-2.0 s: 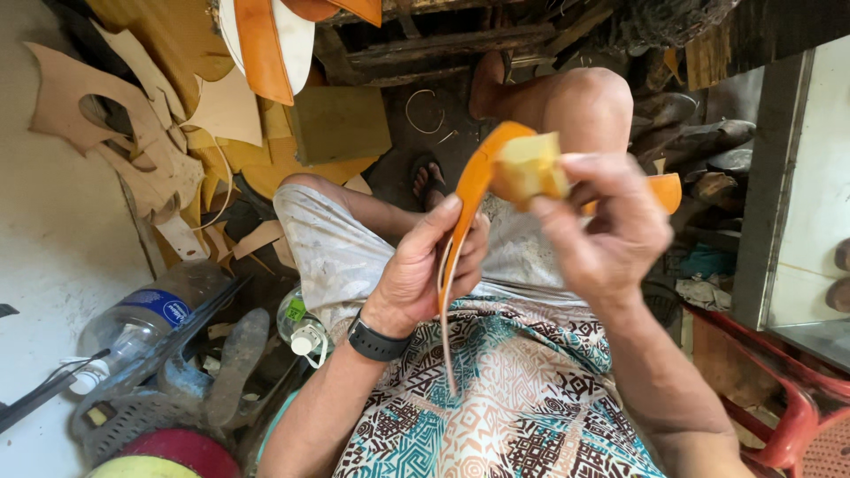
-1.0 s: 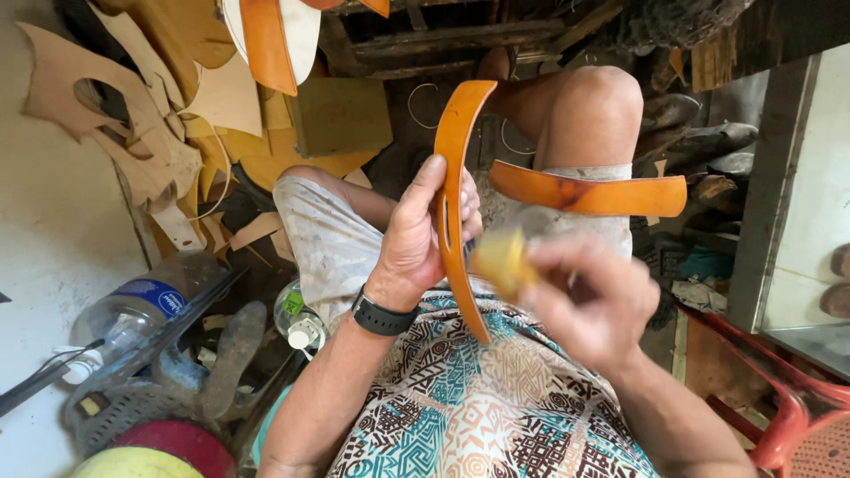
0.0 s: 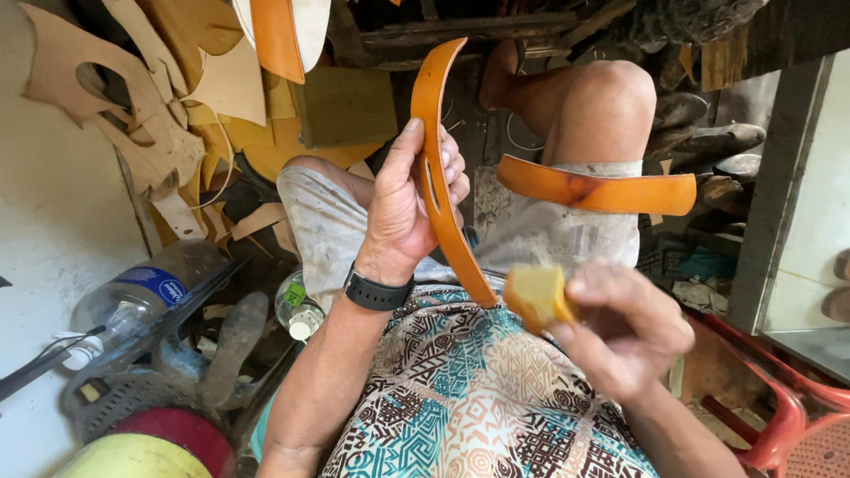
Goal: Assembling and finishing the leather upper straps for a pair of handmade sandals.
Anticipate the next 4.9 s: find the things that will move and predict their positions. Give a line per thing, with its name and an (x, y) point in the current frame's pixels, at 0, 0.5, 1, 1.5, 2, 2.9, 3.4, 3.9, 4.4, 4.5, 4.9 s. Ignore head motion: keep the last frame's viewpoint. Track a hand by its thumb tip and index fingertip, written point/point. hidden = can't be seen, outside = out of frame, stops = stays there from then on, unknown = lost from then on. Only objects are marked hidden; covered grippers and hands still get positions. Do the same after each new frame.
orange leather strap with slit: (433, 183) (439, 183) (453, 213) (458, 172) (465, 188) (465, 195) (468, 192) (473, 192) (465, 181) stops
yellow dye-stained sponge: (538, 296) (486, 284) (498, 80) (502, 233) (506, 239) (541, 206) (538, 232) (527, 203) (496, 225) (523, 247) (519, 243)
left hand: (416, 122)/(439, 136) (422, 125)/(448, 142) (446, 153)/(469, 171) (446, 164)/(452, 137) (455, 207)/(469, 154) (457, 214)/(458, 168) (462, 216)/(465, 173) (468, 214)/(469, 167) (465, 212)/(464, 170) stops
right hand: (558, 322)/(566, 294) (508, 300)/(515, 278) (519, 89)/(529, 62) (531, 249)/(530, 213) (522, 251)/(524, 219) (561, 234)/(580, 184) (560, 249)/(561, 213) (547, 227)/(556, 195) (521, 239)/(520, 214) (546, 254)/(535, 227) (541, 251)/(533, 227)

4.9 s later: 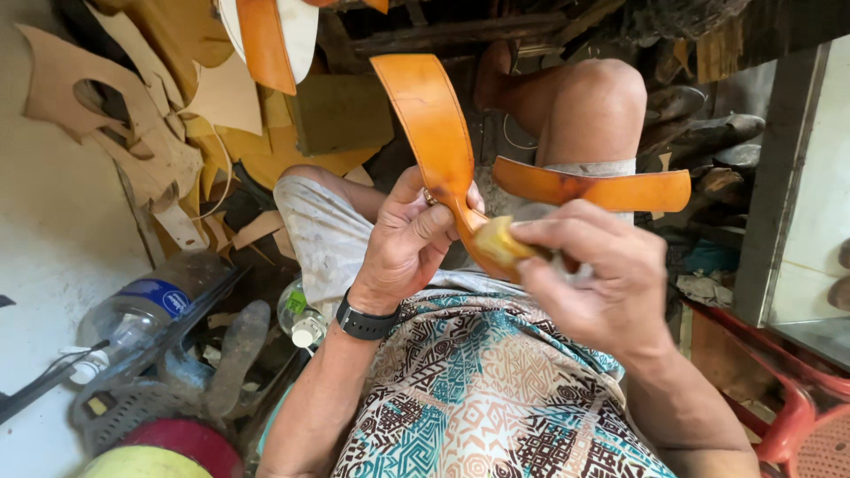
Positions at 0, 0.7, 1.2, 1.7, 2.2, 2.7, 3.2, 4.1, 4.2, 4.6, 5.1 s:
orange leather strap with slit: (450, 190) (452, 187) (458, 200) (465, 199) (464, 203) (469, 210) (466, 210) (463, 201) (465, 199) stops
yellow dye-stained sponge: (505, 246) (513, 239) (527, 230) (535, 227) (538, 227) (540, 229) (538, 228) (480, 253) (484, 226) (481, 226) (503, 224)
left hand: (446, 214)/(448, 176) (444, 209)/(437, 161) (440, 207)/(447, 178) (452, 206)/(460, 192) (454, 206)/(470, 191) (458, 206)/(470, 191) (461, 204)/(460, 202) (459, 207)/(461, 193) (462, 209)/(463, 194) (465, 210)/(467, 197) (469, 208)/(470, 194)
right hand: (527, 253)/(517, 230) (531, 249)/(522, 231) (546, 238)/(542, 206) (557, 239)/(560, 198) (559, 242)/(563, 199) (561, 246)/(566, 199) (559, 244)/(563, 200) (504, 255)/(494, 238) (514, 226)/(501, 213) (513, 220)/(499, 216) (524, 218)/(509, 217)

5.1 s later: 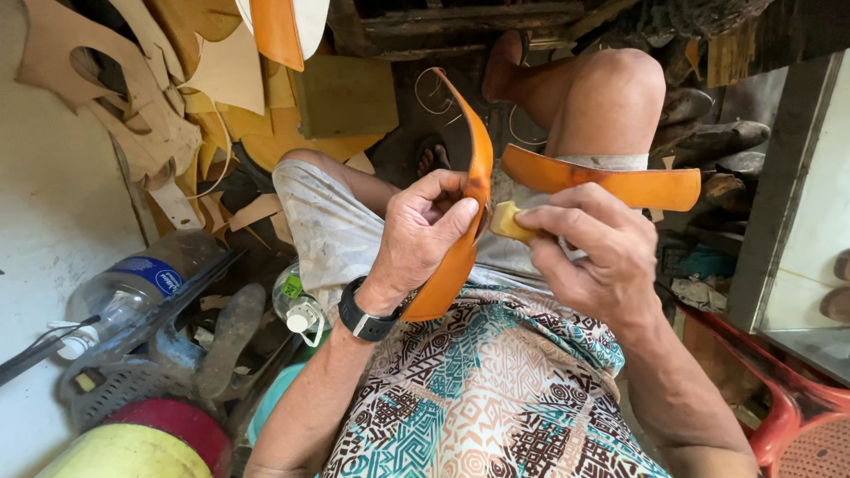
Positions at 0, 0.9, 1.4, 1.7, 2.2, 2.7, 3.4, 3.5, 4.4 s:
orange leather strap with slit: (479, 194) (480, 187) (476, 185) (480, 190) (485, 193) (472, 198) (463, 170) (467, 164) (425, 166)
yellow dye-stained sponge: (513, 222) (517, 213) (492, 239) (513, 193) (522, 197) hidden hidden hidden hidden
left hand: (476, 202)/(478, 188) (476, 186)/(478, 172) (474, 189)/(476, 177) (479, 192)/(483, 180) (484, 201)/(488, 190) (462, 200)/(465, 189) (443, 182)/(450, 171) (449, 181)/(456, 170) (413, 179)/(417, 159)
right hand: (534, 216)/(520, 215) (537, 226)/(526, 227) (517, 242)/(507, 246) (547, 191)/(530, 194) (551, 200)/(536, 203) outside (553, 18)/(559, 12) (523, 97)/(526, 77) (447, 81)/(453, 62)

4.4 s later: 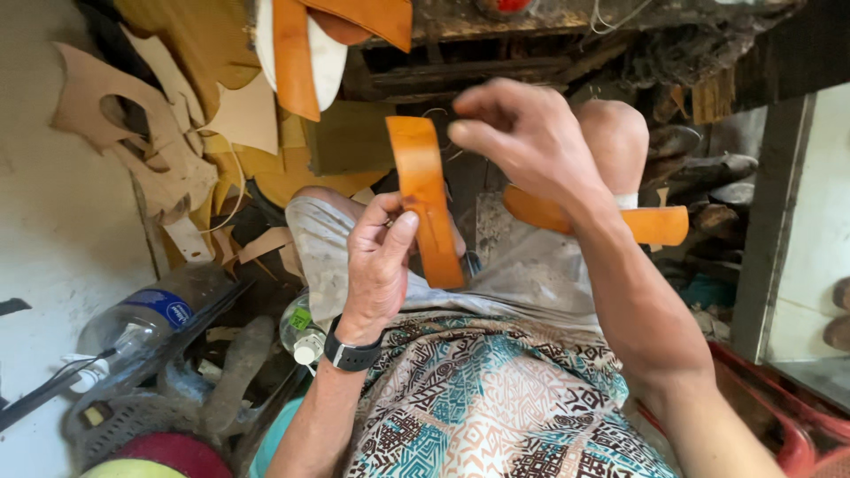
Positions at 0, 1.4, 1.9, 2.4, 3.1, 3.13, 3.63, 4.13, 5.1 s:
orange leather strap with slit: (428, 203) (452, 210) (476, 218) (489, 221) (539, 236) (542, 239) (444, 152) (358, 18) (362, 6)
orange leather strap with dark stain: (618, 223) (563, 209) (563, 225) (547, 208) (627, 198) (628, 200) (606, 209) (615, 212) (575, 213)
left hand: (417, 215)/(421, 197) (439, 223)/(440, 206) (457, 228)/(460, 208) (463, 230)/(464, 208) (516, 243)/(513, 227) (519, 243)/(516, 228) (424, 178)/(420, 152) outside (498, 205)/(510, 189)
right hand: (447, 131)/(452, 115) (540, 233)/(539, 177) (525, 246)/(528, 187) (550, 216)/(511, 195) (591, 221)/(586, 153) (590, 223)/(587, 155) (586, 227)/(592, 171) (588, 222)/(592, 175) (537, 198)/(536, 124)

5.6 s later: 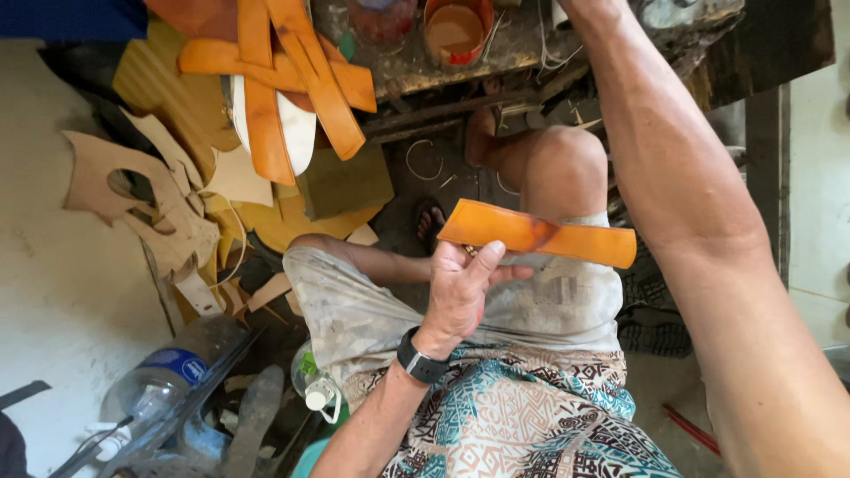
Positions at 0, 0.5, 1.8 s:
orange leather strap with dark stain: (535, 235) (516, 227) (429, 234)
left hand: (502, 242)/(495, 218) (470, 233)/(475, 210) (467, 242)/(471, 219)

